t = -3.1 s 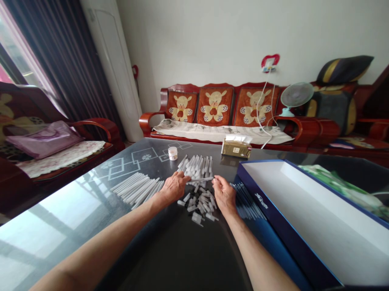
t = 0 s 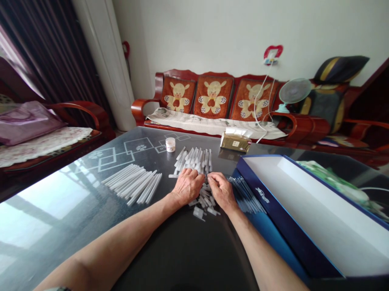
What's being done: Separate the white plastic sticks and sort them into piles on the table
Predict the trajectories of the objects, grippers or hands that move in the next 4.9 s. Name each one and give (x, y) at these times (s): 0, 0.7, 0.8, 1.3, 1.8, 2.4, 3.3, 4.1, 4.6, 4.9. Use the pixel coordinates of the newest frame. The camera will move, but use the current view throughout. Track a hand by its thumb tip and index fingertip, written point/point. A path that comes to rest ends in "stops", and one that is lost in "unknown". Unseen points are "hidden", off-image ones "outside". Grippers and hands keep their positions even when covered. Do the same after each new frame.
white plastic pen barrel: (188, 176) (188, 177) (188, 177) (187, 176) (187, 178) (184, 177) (192, 173) (211, 178) (195, 174) (195, 175)
thin pen refill: hidden hidden hidden hidden hidden (205, 177) (232, 192) hidden hidden hidden
left hand: (203, 180)/(201, 181) (203, 181)/(201, 181) (203, 181)/(201, 181) (202, 180)/(201, 181) (202, 180)/(202, 180) (204, 180)/(200, 180) (203, 180)/(209, 175) (205, 186)/(215, 181) (201, 176)/(201, 173) (203, 178)/(202, 177)
right hand: (210, 178)/(207, 179) (211, 176)/(207, 178) (211, 177)/(207, 178) (213, 182)/(209, 179) (211, 179)/(208, 178) (208, 181)/(204, 174) (236, 182)/(233, 181) (225, 166)/(227, 170) (206, 171)/(210, 172) (208, 170)/(210, 171)

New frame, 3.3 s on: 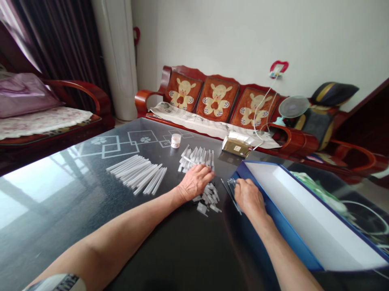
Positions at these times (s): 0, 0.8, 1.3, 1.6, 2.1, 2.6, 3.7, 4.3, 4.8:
white plastic pen barrel: (199, 171) (217, 177) (202, 171) (202, 172) (204, 175) (203, 174) (205, 180) (199, 171) (200, 175)
left hand: (209, 179)/(215, 175) (213, 183)/(222, 181) (207, 175)/(207, 172) (209, 176)/(207, 175) (214, 174)/(209, 183) (214, 175)/(210, 181) (215, 174)/(211, 181) (208, 169)/(206, 174) (199, 159)/(198, 161)
right hand: (238, 184)/(235, 183) (230, 168)/(231, 172) (214, 170)/(216, 172) (216, 169)/(216, 171) (218, 170)/(218, 170) (218, 170)/(216, 169) (233, 167)/(231, 166) (209, 181)/(206, 178) (211, 175)/(207, 174)

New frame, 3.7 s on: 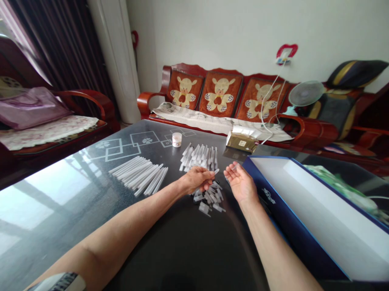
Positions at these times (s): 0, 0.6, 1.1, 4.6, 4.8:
white plastic pen barrel: (205, 178) (199, 169) (200, 174) hidden hidden
left hand: (216, 172)/(212, 179) (209, 166)/(207, 172) (199, 157)/(198, 159) unknown
right hand: (235, 163)/(233, 163) (210, 179)/(207, 176) (211, 173)/(207, 172) (218, 169)/(216, 168) (219, 168)/(216, 168)

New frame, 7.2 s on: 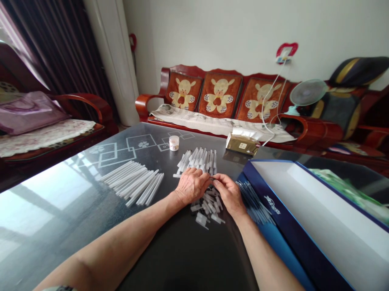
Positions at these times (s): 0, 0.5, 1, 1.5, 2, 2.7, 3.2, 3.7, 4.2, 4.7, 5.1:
white plastic pen barrel: (193, 176) (193, 177) (193, 177) (194, 178) (193, 178) (192, 178) (187, 179) (189, 177) (190, 177) (197, 177) (206, 169)
thin pen refill: hidden hidden hidden hidden hidden hidden (216, 179) (215, 178) (245, 200) hidden hidden
left hand: (211, 181)/(206, 180) (211, 181)/(206, 180) (211, 182)/(206, 181) (211, 182)/(206, 180) (211, 182)/(206, 181) (209, 182)/(204, 180) (209, 180)/(205, 179) (209, 181)/(209, 177) (206, 181)/(209, 175) (211, 183)/(214, 178) (210, 179)/(209, 176)
right hand: (215, 180)/(213, 178) (216, 179)/(213, 177) (216, 179)/(213, 178) (216, 179)/(213, 177) (217, 178)/(213, 177) (216, 180)/(213, 178) (223, 177)/(222, 171) (221, 180)/(216, 178) (248, 201)/(247, 202) (216, 179)/(215, 177) (222, 176)/(224, 175)

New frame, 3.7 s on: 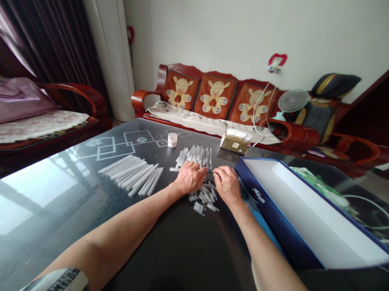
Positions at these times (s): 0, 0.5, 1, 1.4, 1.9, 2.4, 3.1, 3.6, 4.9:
white plastic pen barrel: (188, 170) (189, 170) (195, 170) (203, 163) (197, 161) (203, 167) (200, 172) (203, 175) (190, 165)
thin pen refill: (211, 171) (236, 191) hidden hidden hidden hidden hidden hidden hidden
left hand: (206, 174)/(205, 171) (204, 174)/(206, 169) (207, 176)/(210, 172) (207, 171)/(206, 169) (199, 157)/(200, 155) (207, 168)/(206, 167) (213, 174)/(204, 176) (213, 176)/(207, 182) (196, 160)/(198, 162)
right hand: (216, 173)/(212, 172) (239, 192)/(238, 193) (213, 172)/(211, 171) (218, 169)/(219, 169) (203, 175)/(203, 175) (216, 168)/(213, 168) (217, 168)/(217, 171) (220, 168)/(218, 170) (216, 174)/(211, 171)

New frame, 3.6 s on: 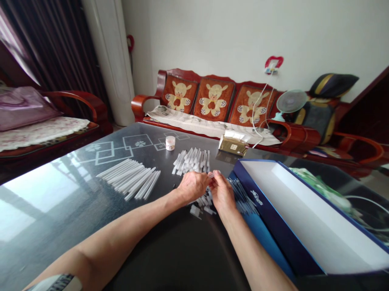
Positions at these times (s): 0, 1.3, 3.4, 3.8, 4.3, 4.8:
white plastic pen barrel: (199, 178) (187, 168) (105, 163) hidden hidden hidden
left hand: (209, 178)/(204, 185) (193, 163)/(195, 165) (117, 159)/(116, 159) (129, 160)/(131, 162) (178, 160)/(178, 159) (174, 158)/(176, 156)
right hand: (216, 171)/(215, 173) (213, 176)/(208, 173) stops

